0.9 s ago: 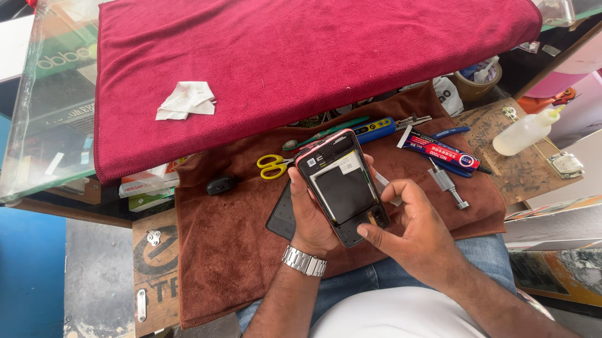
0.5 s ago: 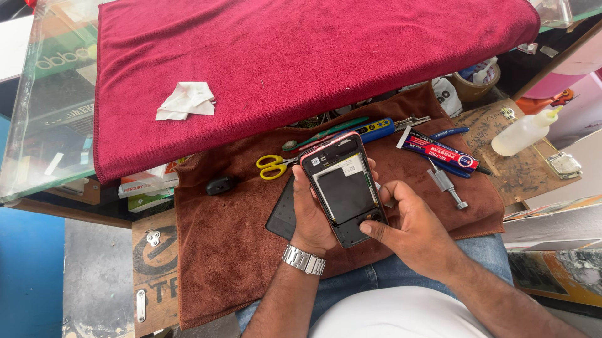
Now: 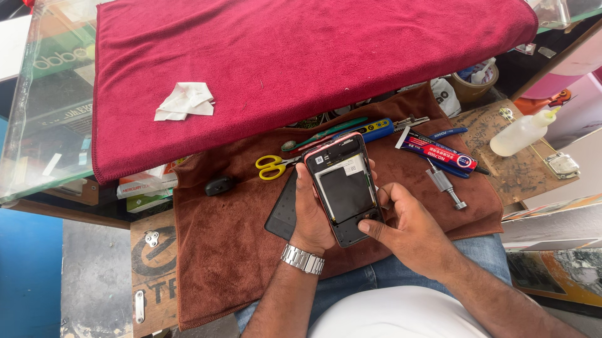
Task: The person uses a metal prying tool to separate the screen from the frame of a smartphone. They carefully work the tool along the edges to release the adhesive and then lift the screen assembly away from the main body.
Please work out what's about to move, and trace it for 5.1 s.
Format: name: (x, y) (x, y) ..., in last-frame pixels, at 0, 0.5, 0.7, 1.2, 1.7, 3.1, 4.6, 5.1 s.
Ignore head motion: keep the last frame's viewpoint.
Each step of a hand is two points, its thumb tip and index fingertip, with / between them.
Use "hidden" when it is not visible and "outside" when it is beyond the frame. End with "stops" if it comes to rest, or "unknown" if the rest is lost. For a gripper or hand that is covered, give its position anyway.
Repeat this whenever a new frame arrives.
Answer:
smartphone body with exposed battery: (342, 184) (310, 173) (310, 168) (273, 178) (258, 179) (328, 193) (351, 200) (357, 182)
black phone frame with reddish rim: (344, 190) (343, 185) (332, 193) (358, 253) (287, 215) (244, 227) stops
left hand: (294, 168)/(357, 154) (271, 161)/(329, 146) (270, 161)/(329, 149) (209, 148)/(268, 133) (199, 149)/(250, 138) (273, 152)/(349, 155) (314, 152)/(372, 172) (253, 150)/(337, 158)
right hand: (361, 224)/(370, 209) (361, 220)/(369, 206) (362, 221)/(371, 209) (410, 234)/(416, 221) (341, 196)/(335, 191) (395, 198)/(399, 183) (367, 226)/(365, 208) (419, 166)/(412, 158)

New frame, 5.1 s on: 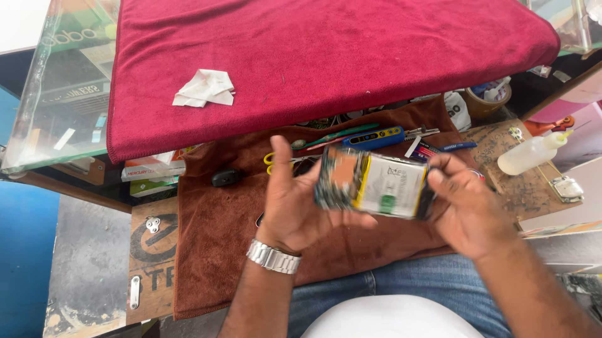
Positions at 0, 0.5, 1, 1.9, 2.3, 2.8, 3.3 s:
smartphone body with exposed battery: (374, 183) (349, 188) (340, 181) (351, 193) (303, 167) (273, 165) (195, 165)
left hand: (274, 142)/(359, 157) (272, 150)/(358, 138) (256, 149)/(344, 130) (276, 146)/(367, 147) (214, 149)/(303, 119) (174, 158)/(263, 124) (62, 181)/(169, 115)
right hand: (436, 173)/(430, 165) (391, 234)/(379, 210) (388, 241)/(373, 210) (432, 185)/(438, 175) (422, 202)/(417, 197) (416, 205)/(414, 200) (343, 160)/(344, 148)

